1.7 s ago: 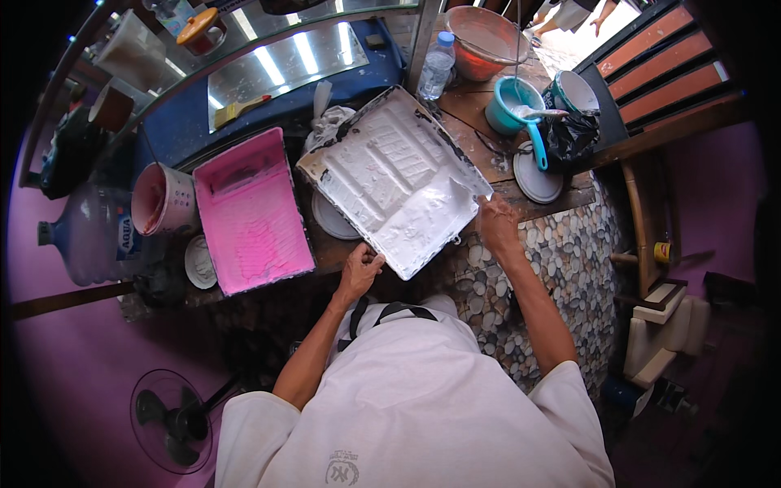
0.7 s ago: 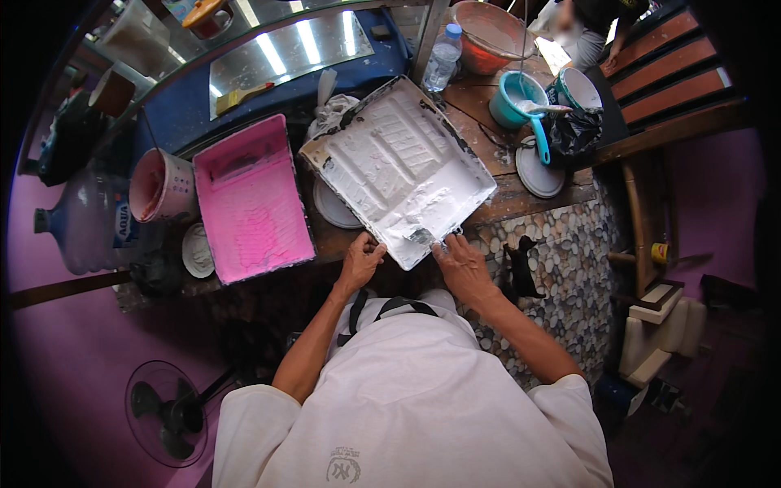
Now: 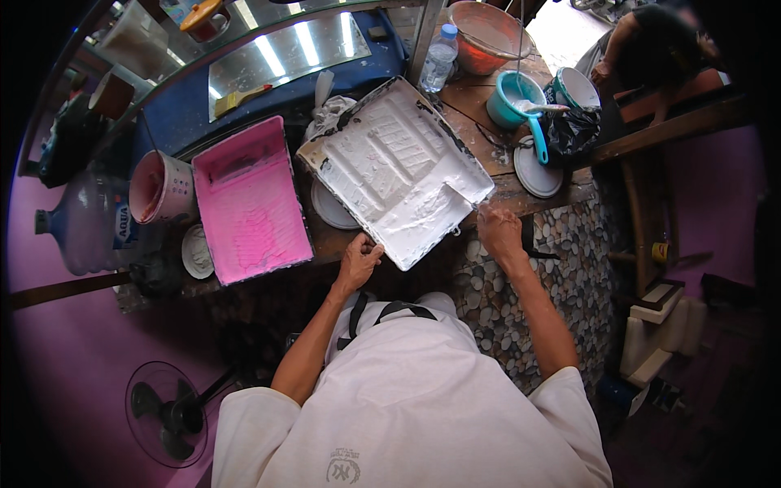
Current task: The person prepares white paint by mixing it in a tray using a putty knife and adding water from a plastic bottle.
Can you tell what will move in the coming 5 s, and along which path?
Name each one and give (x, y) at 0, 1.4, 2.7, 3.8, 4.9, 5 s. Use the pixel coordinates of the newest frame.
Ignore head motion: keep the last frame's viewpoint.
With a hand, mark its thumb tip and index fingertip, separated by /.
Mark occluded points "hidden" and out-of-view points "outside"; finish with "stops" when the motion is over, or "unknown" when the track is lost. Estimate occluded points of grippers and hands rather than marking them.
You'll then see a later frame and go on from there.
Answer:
metal putty knife: (467, 200) (447, 214) (443, 235) (421, 258) (435, 238) (424, 245)
right hand: (481, 214)/(482, 211) (471, 224)/(471, 215) (458, 242)/(460, 238) (436, 269)/(435, 271) (447, 253)/(451, 249) (441, 254)/(443, 254)

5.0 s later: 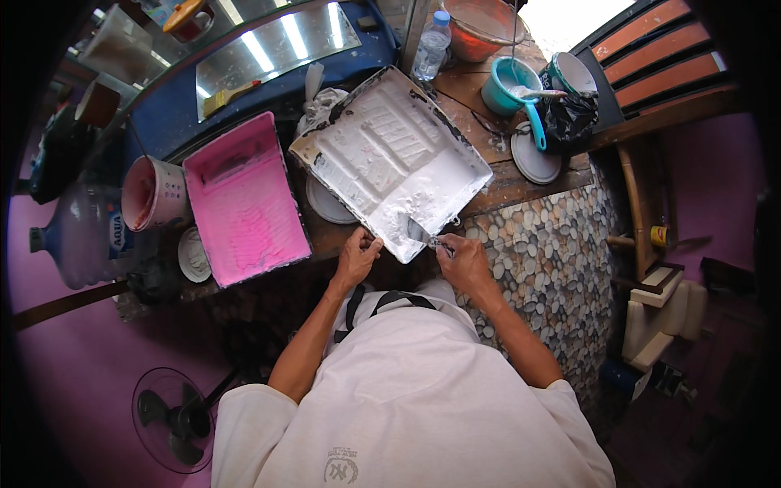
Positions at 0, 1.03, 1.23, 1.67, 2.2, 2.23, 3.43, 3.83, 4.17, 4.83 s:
metal putty knife: (425, 237) (427, 236) (427, 237) (444, 208) (441, 195) (436, 196) (450, 202) (440, 213) (425, 226) (414, 238)
right hand: (442, 246)/(444, 245) (443, 244)/(447, 243) (444, 245)/(447, 244) (463, 220)/(465, 222) (459, 217)/(453, 209) (459, 218)/(453, 210) (465, 215)/(466, 214) (456, 234)/(453, 232) (448, 249)/(445, 245) (437, 248)/(438, 246)

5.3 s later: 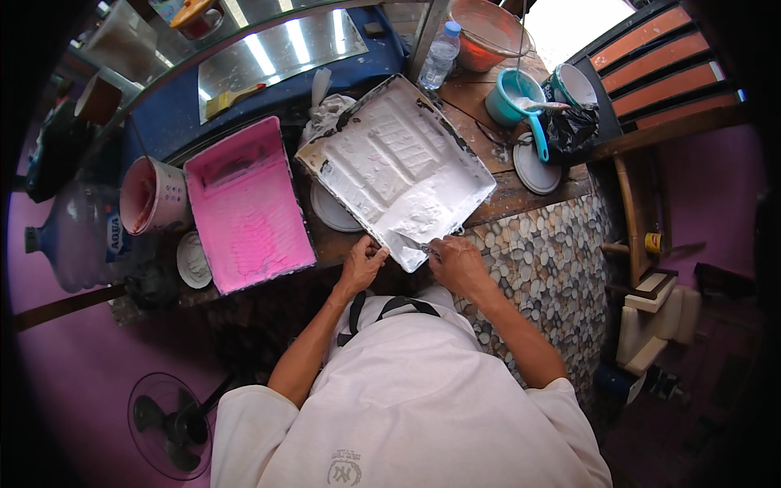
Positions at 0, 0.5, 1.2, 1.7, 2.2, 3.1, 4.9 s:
metal putty knife: (416, 244) (425, 234) (417, 240) (471, 198) (453, 217) (440, 214) (476, 179)
right hand: (435, 254)/(436, 248) (445, 243)/(448, 241) (438, 244)/(440, 243) (482, 212)/(485, 208) (473, 226)/(474, 225) (457, 239)/(455, 233) (488, 194)/(489, 193)

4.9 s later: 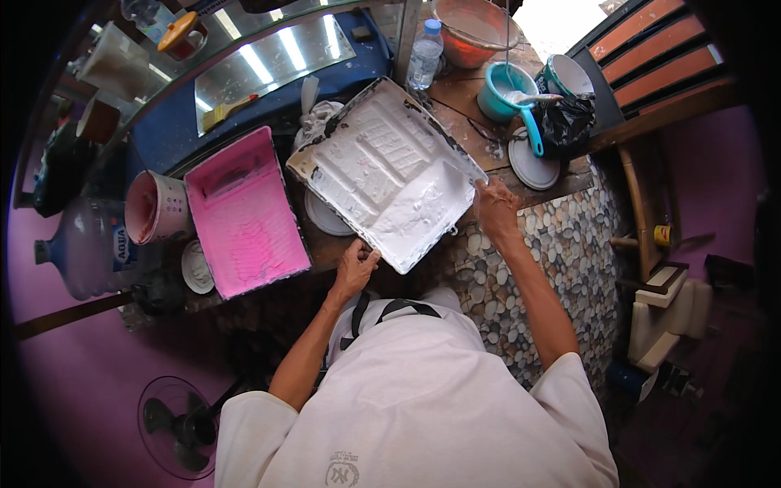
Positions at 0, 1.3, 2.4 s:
white paint tray: (387, 173) (387, 171) (376, 155)
metal putty knife: (466, 177) (471, 190) (440, 221)
left hand: (378, 250)/(374, 251) (338, 196)/(350, 184) (330, 185)/(336, 171)
right hand: (479, 192)/(480, 191) (484, 206)/(486, 200) (456, 233)/(458, 225)

